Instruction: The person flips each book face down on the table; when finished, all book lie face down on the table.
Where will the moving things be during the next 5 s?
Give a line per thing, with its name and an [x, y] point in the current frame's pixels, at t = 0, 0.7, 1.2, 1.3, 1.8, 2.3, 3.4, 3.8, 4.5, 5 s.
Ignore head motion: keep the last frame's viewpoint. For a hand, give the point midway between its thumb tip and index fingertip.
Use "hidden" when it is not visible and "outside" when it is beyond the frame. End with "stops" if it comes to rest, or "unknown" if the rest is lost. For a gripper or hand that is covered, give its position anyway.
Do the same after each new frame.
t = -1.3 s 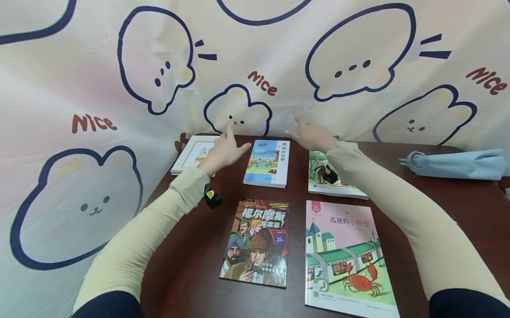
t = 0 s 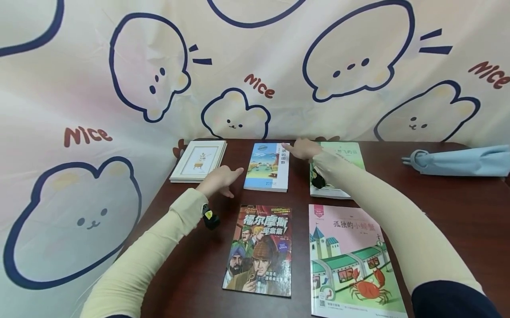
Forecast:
left hand: [231, 173] [238, 174] [240, 171] [241, 171] [245, 172] [245, 172] [243, 171] [244, 173] [240, 176] [244, 180]
right hand: [285, 151] [287, 151] [286, 150] [284, 152] [279, 152] [280, 145] [277, 140] [279, 138] stops

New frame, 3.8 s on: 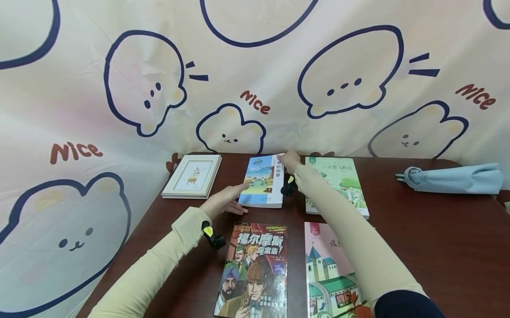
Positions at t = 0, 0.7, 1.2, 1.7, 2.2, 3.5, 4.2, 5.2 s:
light blue paperback book: [262, 180] [260, 179] [261, 179] [263, 179] [258, 178] [255, 177] [255, 175] [253, 172]
left hand: [238, 189] [235, 193] [238, 197] [241, 195] [234, 191] [228, 188] stops

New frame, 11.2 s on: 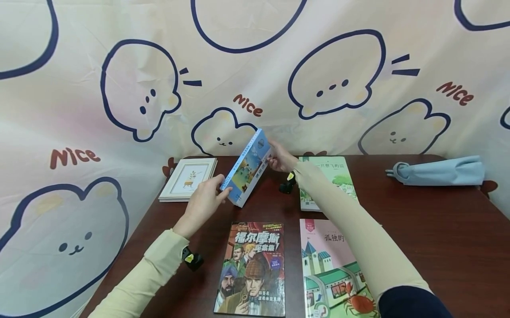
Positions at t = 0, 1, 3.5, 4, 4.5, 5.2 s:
left hand: [226, 187] [226, 190] [221, 196] [220, 197] [220, 195] [212, 187]

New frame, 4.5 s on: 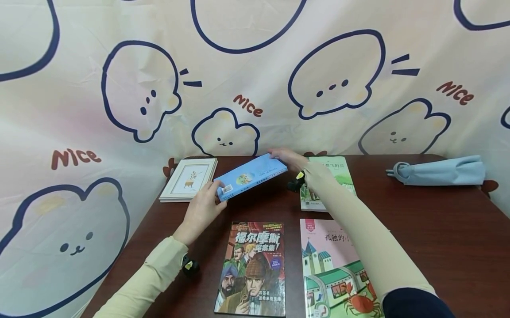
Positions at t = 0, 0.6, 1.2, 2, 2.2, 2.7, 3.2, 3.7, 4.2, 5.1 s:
light blue paperback book: [250, 176] [249, 175] [250, 177] [249, 182] [249, 184] [248, 185] [247, 187] [250, 188] stops
left hand: [220, 195] [213, 188] [220, 197] [227, 206] [228, 208] [230, 209] [227, 210] [210, 176] [216, 175] [216, 178]

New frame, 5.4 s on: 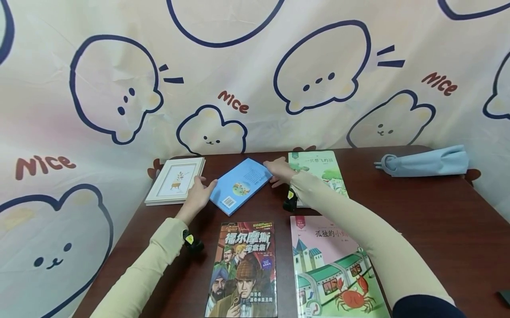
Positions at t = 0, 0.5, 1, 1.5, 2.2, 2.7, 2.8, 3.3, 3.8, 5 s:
left hand: [204, 179] [207, 182] [208, 185] [210, 188] [214, 192] [218, 195] [218, 195] [218, 195] [221, 196] [223, 195]
right hand: [270, 161] [269, 158] [267, 159] [265, 158] [261, 158] [260, 157] [260, 157] [261, 154] [260, 152] [259, 149]

